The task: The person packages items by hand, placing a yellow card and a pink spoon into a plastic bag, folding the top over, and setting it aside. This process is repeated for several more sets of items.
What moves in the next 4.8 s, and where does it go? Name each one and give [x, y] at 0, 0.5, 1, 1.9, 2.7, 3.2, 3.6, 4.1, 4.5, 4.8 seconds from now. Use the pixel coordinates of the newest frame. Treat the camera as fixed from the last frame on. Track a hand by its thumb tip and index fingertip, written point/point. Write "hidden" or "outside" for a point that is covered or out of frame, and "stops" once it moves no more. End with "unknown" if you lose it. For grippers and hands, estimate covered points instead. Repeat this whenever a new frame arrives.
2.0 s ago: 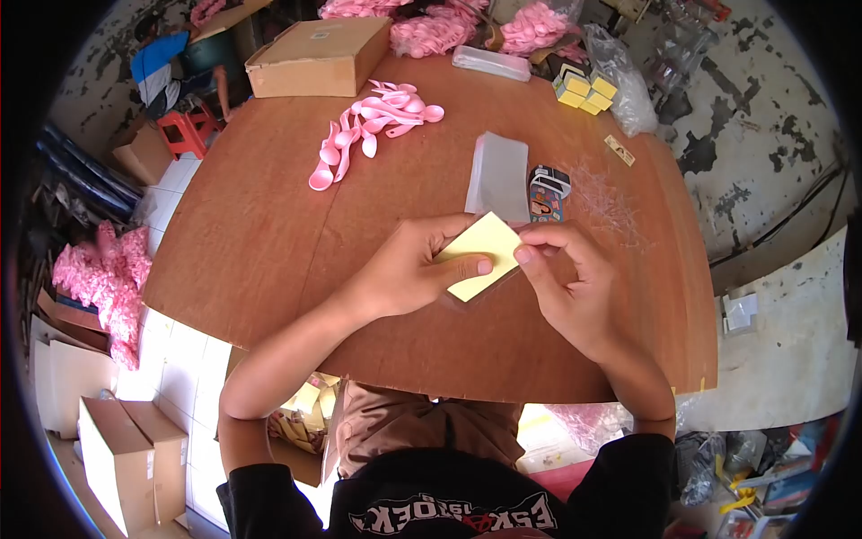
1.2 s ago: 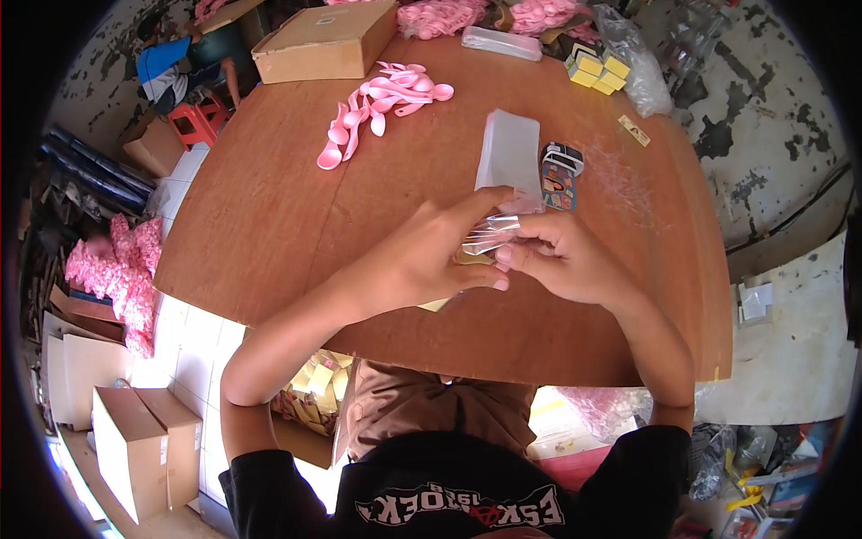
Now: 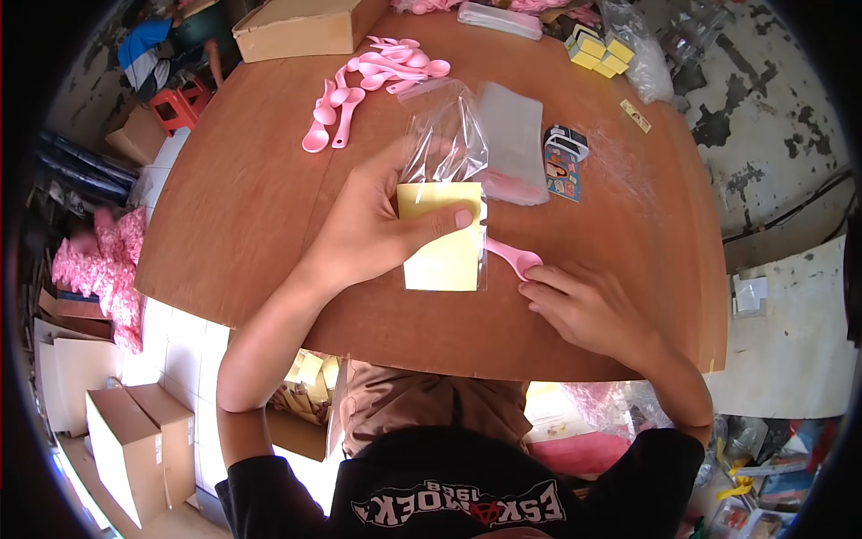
yellow card with printed front: [442, 237] [453, 275] [460, 293] [471, 305] [426, 323] [413, 329] [421, 322] [450, 296] [480, 300] [522, 214]
clear plastic bag: [443, 189] [467, 236] [480, 254] [488, 261] [455, 290] [444, 299] [456, 295] [470, 249] [500, 252] [542, 192]
pink plastic spoon: [509, 255] [549, 213] [605, 151] [532, 196] [474, 276] [465, 284] [466, 285] [477, 255] [508, 271] [554, 208]
left hand: [472, 211]/[462, 153] [479, 268]/[493, 212] [488, 286]/[502, 228] [501, 241]/[514, 230] [484, 245]/[490, 226] [472, 252]/[472, 245] [475, 260]/[488, 240] [458, 194]/[474, 150] [488, 234]/[493, 164] [496, 238]/[456, 117]
right hand: [541, 295]/[535, 286] [504, 248]/[505, 234] [616, 139]/[648, 78] [540, 178]/[561, 127] [507, 224]/[512, 212] [500, 240]/[510, 235] [525, 220]/[527, 221] [652, 168]/[655, 161] [532, 217]/[528, 201] [577, 163]/[577, 155]

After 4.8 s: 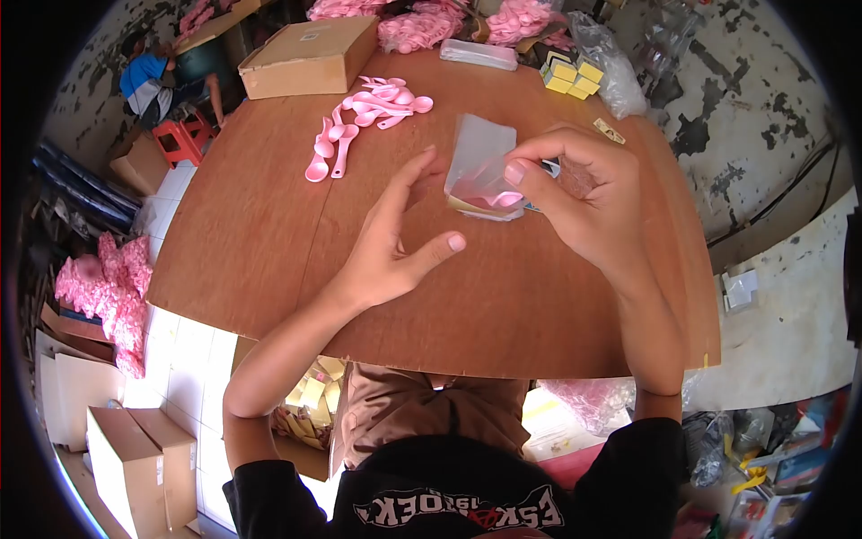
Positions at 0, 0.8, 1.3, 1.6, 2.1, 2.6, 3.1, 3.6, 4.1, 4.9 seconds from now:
yellow card with printed front: [474, 208] [481, 293] [473, 295] [474, 294] [469, 294] [468, 291] [464, 288] [367, 442] hidden hidden
clear plastic bag: [488, 190] [488, 253] [476, 271] [477, 274] [475, 274] [473, 272] [469, 268] [386, 437] hidden hidden
pink plastic spoon: [498, 201] [500, 261] [492, 262] [492, 262] [490, 262] [489, 260] [488, 255] [401, 437] hidden hidden
left hand: [463, 235]/[427, 143] [477, 246]/[481, 225] [464, 233]/[469, 224] [456, 238]/[467, 231] [447, 239]/[462, 238] [460, 246]/[462, 237] [471, 256]/[473, 215] [385, 443]/[399, 424] [364, 427]/[375, 411] [471, 217]/[457, 179]
right hand: [512, 165]/[512, 159] [510, 239]/[505, 232] [509, 242]/[500, 233] [511, 247]/[502, 241] [515, 248]/[500, 247] [506, 258]/[497, 246] [496, 264]/[494, 246] [522, 241]/[516, 231] [479, 192]/[487, 180] [502, 184]/[508, 172]

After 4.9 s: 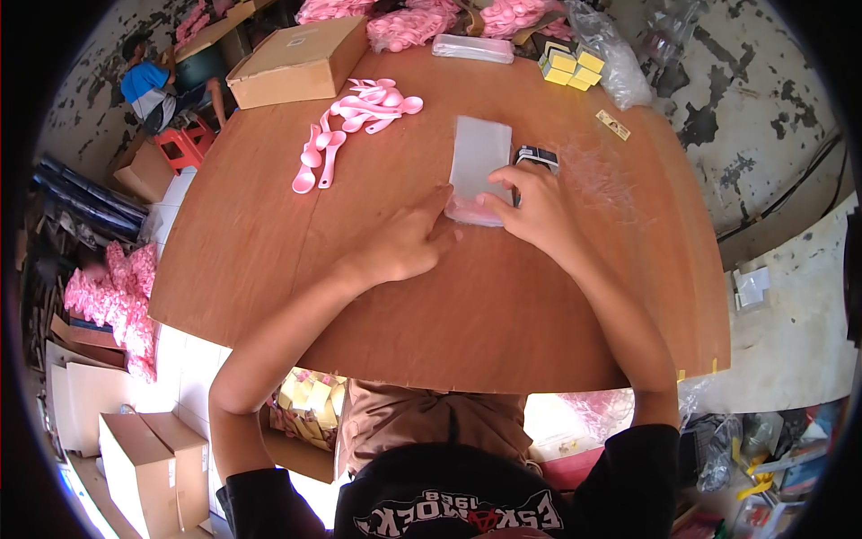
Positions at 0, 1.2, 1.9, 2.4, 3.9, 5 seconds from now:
yellow card with printed front: hidden [531, 213] [551, 256] [537, 211] [453, 253] [388, 320]
clear plastic bag: [478, 175] [453, 198] [457, 241] [431, 212] [454, 246] [431, 287]
left hand: [458, 228]/[444, 186] [426, 196]/[427, 191] [456, 239]/[463, 210] [431, 206]/[431, 178] [460, 241]/[470, 202] [439, 305]/[449, 273]
right hand: [491, 190]/[499, 176] [535, 270]/[544, 222] [590, 273]/[608, 264] [556, 228]/[556, 217] [492, 240]/[482, 224] [460, 164]/[453, 154]

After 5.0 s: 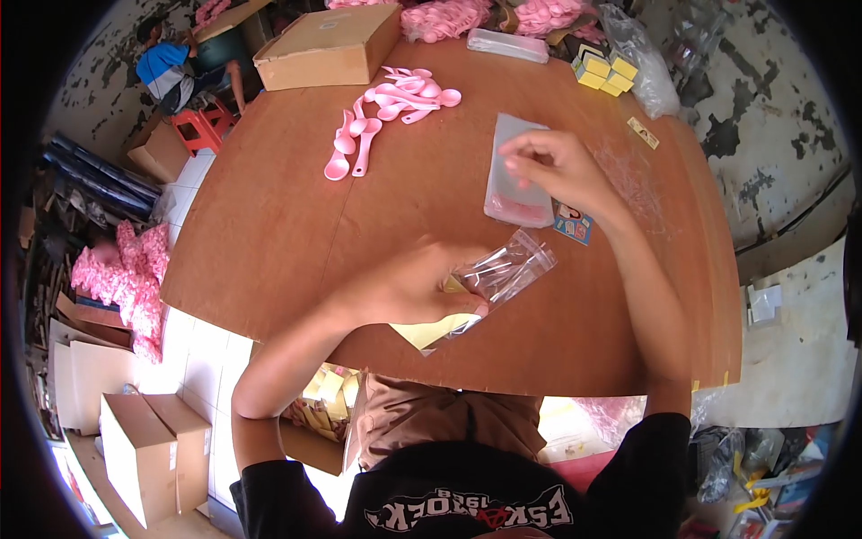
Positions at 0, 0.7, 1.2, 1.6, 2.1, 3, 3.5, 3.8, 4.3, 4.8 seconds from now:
yellow card with printed front: [431, 319] [431, 287] [458, 302] [486, 294] [569, 218] [498, 337] [490, 358] [495, 350] [510, 315] [508, 312]
clear plastic bag: [478, 287] [461, 246] [489, 264] [514, 260] [586, 195] [518, 299] [507, 324] [526, 315] [522, 268] [522, 274]
pink plastic spoon: hidden [446, 91] [574, 178] [549, 223] [604, 204] [530, 308] [523, 319] [533, 323] [535, 276] [534, 284]
left hand: [486, 306]/[496, 274] [478, 264]/[479, 230] [505, 285]/[512, 237] [529, 277]/[529, 231] [536, 267]/[524, 182] [526, 262]/[534, 235] [504, 289]/[526, 264] [511, 288]/[536, 260] [510, 246]/[517, 205] [510, 250]/[518, 208]
right hand: [510, 162]/[501, 152] [472, 81]/[468, 71] [631, 147]/[625, 124] [576, 184]/[577, 161] [621, 159]/[618, 148] [554, 242]/[544, 230] [549, 266]/[551, 260] [589, 228]/[585, 230] [641, 176]/[635, 161] [553, 261]/[541, 254]

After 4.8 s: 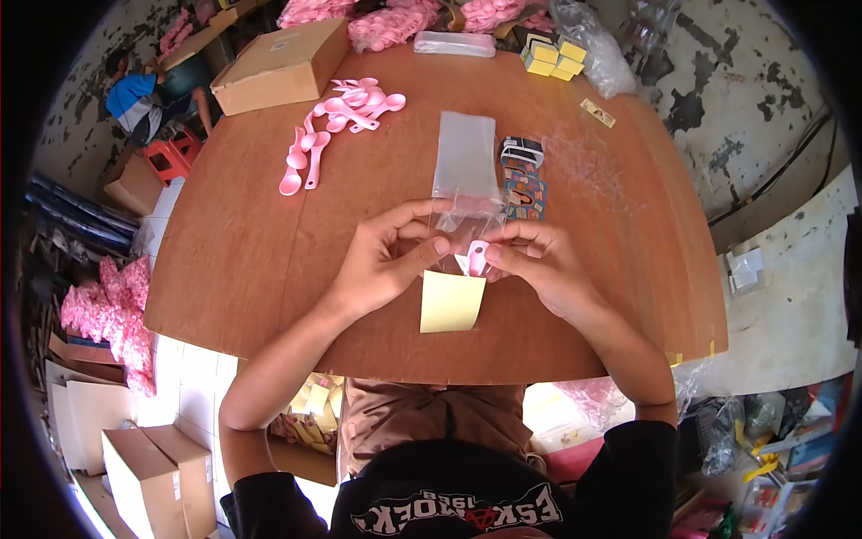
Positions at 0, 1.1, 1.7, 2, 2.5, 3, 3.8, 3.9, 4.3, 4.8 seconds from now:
yellow card with printed front: [451, 300] [452, 300] [450, 301] [447, 302] [328, 430] hidden hidden hidden hidden hidden
clear plastic bag: [461, 261] [458, 278] [455, 278] [453, 277] [338, 423] hidden hidden hidden hidden hidden
pink plastic spoon: [474, 269] [473, 265] [472, 265] [472, 267] [352, 415] hidden hidden hidden hidden hidden
yellow card with printed front: hidden hidden hidden hidden hidden hidden hidden [527, 195] [521, 204] [497, 377]
clear plastic bag: hidden hidden hidden hidden hidden hidden [462, 168] [448, 197] [412, 198] [409, 219]
left hand: [443, 238]/[449, 197] [425, 250]/[444, 248] [445, 259]/[443, 247] [437, 272]/[442, 247] [335, 419]/[344, 407] [387, 457]/[403, 440] [431, 232]/[442, 187] [429, 216]/[440, 175] [407, 187]/[407, 172] [408, 186]/[419, 194]
right hand: [490, 245]/[480, 240] [497, 249]/[482, 246] [487, 262]/[482, 249] [484, 272]/[480, 251] [484, 225]/[478, 199] [467, 218]/[466, 186] [478, 217]/[476, 184] [467, 239]/[460, 207] [524, 235]/[528, 201] [514, 386]/[507, 382]

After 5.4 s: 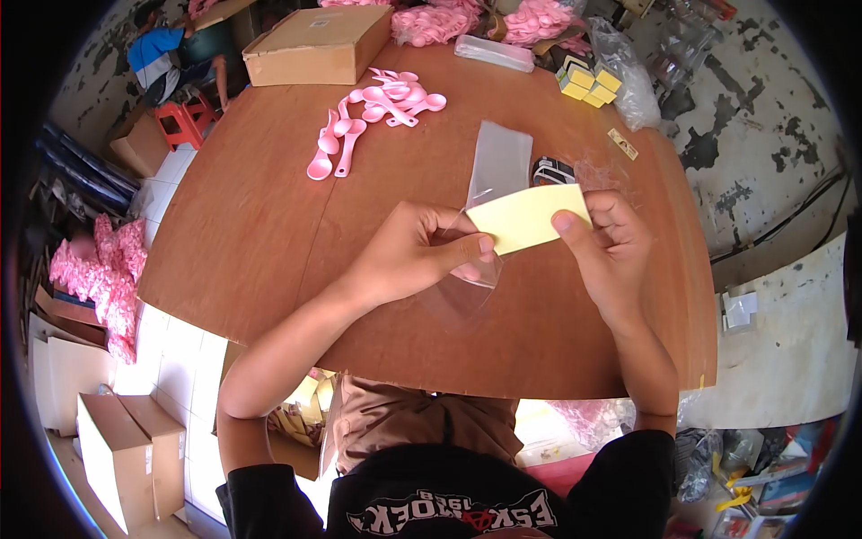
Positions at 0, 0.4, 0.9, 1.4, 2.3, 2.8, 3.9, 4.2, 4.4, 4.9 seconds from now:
yellow card with printed front: [528, 218] [503, 248] [482, 289] [472, 273] [448, 260] [456, 275] [463, 272] [528, 198] [550, 192] [464, 344]
clear plastic bag: [471, 267] [463, 283] [489, 280] [490, 256] [460, 222] [472, 235] [482, 231] [546, 171] [562, 169] [483, 305]
pink plastic spoon: hidden hidden hidden hidden [396, 104] [577, 133] [487, 217] [547, 176] [563, 176] [485, 306]
left hand: [487, 242]/[492, 241] [502, 260]/[501, 255] [526, 257]/[530, 228] [513, 286]/[521, 205] [462, 256]/[462, 209] [471, 273]/[473, 219] [473, 275]/[472, 209] [481, 274]/[470, 176] [477, 268]/[461, 177] [484, 266]/[491, 254]
right hand: [562, 213]/[572, 199] [545, 232]/[552, 218] [531, 278]/[525, 260] [507, 267]/[496, 263] [414, 100]/[415, 91] [629, 115]/[623, 99] [511, 172]/[512, 161] [600, 118]/[610, 92] [587, 141]/[586, 113] [517, 239]/[522, 226]

